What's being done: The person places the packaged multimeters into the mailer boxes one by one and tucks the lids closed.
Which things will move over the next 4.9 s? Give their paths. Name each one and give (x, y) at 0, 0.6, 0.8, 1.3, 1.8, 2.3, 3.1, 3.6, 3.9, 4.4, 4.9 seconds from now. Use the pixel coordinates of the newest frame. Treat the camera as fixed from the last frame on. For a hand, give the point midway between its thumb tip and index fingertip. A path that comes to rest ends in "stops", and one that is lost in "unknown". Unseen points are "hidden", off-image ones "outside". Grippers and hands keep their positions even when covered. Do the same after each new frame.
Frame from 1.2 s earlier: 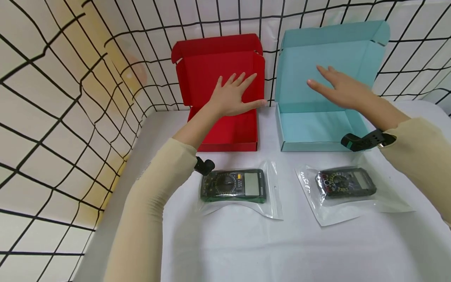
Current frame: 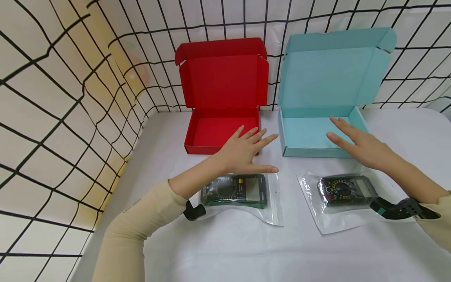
small black multimeter in plastic bag: (347, 191) (347, 191) (347, 191) (347, 191) (347, 191) (347, 190) (347, 190) (347, 190) (347, 192) (338, 181) (334, 168)
left hand: (279, 152) (300, 157) (311, 160) (324, 173) (330, 184) (339, 192) (341, 193) (339, 198) (341, 198) (331, 185) (325, 172)
right hand: (333, 126) (340, 129) (344, 129) (358, 127) (373, 125) (373, 133) (371, 135) stops

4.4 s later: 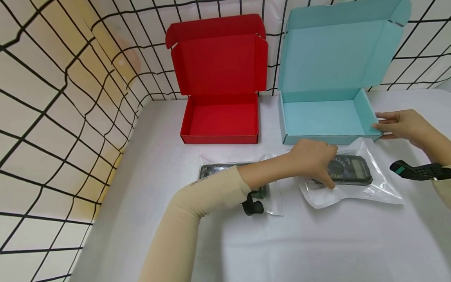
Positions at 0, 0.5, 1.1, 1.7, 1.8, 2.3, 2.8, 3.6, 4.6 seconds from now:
small black multimeter in plastic bag: (341, 171) (338, 157) (331, 148) (323, 126) (325, 121) (322, 114) stops
left hand: (334, 175) (328, 161) (323, 150) (318, 126) (319, 121) (319, 115) (322, 113) (321, 110) (324, 110)

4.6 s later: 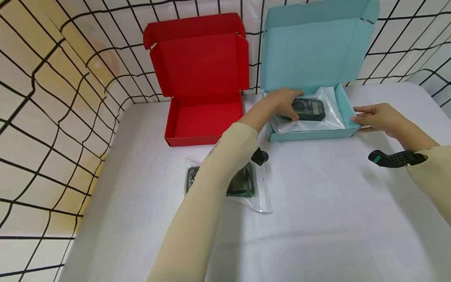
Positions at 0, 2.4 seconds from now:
left hand: (305, 106) (273, 66)
right hand: (353, 114) (374, 41)

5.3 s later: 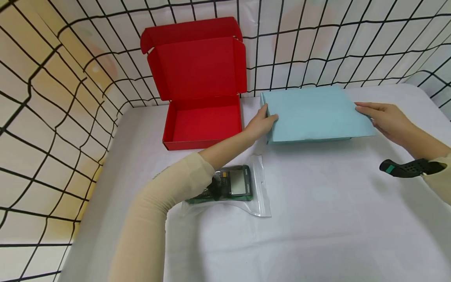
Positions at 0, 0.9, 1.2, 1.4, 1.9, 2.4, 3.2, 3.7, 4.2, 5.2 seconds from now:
light blue mailer box: (316, 116) (310, 119) (309, 119) (309, 119) (311, 118) (310, 118) (308, 119) stops
left hand: (275, 108) (271, 122) (271, 125) (271, 130) (276, 139) (274, 138) (269, 121) (274, 125) stops
right hand: (359, 105) (355, 116) (355, 118) (358, 122) (362, 135) (361, 138) (357, 124) (349, 124) (351, 126) (351, 128)

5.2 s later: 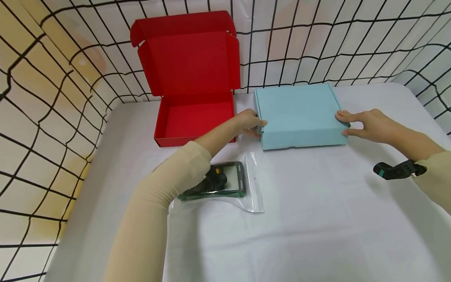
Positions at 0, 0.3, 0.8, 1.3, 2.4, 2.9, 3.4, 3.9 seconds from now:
right hand: (342, 126) (342, 126) (343, 127) (343, 128) (341, 128) (342, 128) (342, 124) (343, 110)

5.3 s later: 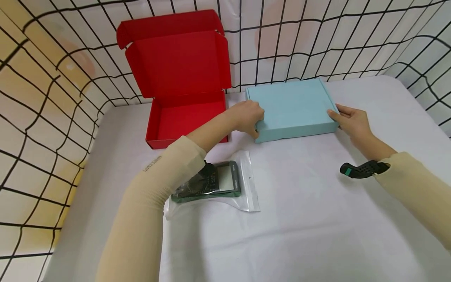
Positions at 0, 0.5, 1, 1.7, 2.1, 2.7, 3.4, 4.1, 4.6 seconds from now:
left hand: (263, 130) (262, 131) (262, 131) (262, 129) (265, 124) (255, 114) (205, 118) (202, 144) (208, 157)
right hand: (334, 107) (334, 107) (334, 107) (333, 107) (334, 107) (305, 92) (234, 103) (227, 108) (227, 113)

